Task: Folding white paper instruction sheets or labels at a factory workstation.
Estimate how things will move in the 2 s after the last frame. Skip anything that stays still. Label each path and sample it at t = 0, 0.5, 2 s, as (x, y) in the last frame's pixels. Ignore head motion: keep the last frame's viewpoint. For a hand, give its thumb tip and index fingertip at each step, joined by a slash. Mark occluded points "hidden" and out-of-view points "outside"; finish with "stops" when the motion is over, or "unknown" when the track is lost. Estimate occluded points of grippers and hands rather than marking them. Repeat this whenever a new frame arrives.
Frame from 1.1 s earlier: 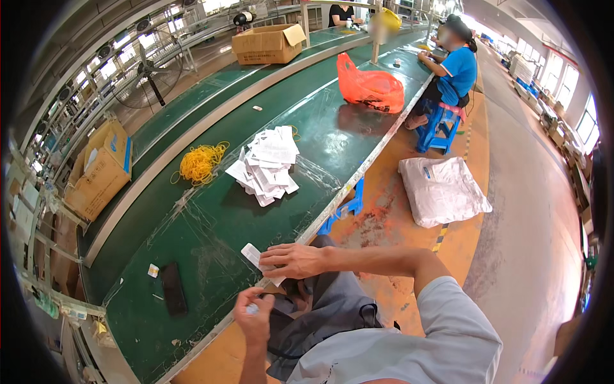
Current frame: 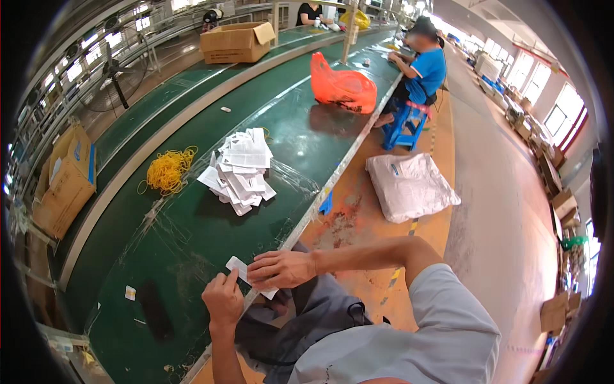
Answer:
left hand: (233, 282)/(235, 271) (224, 267)/(226, 256) (252, 292)/(252, 279)
right hand: (272, 288)/(257, 284) (267, 286)/(250, 283) (254, 266)/(262, 260)

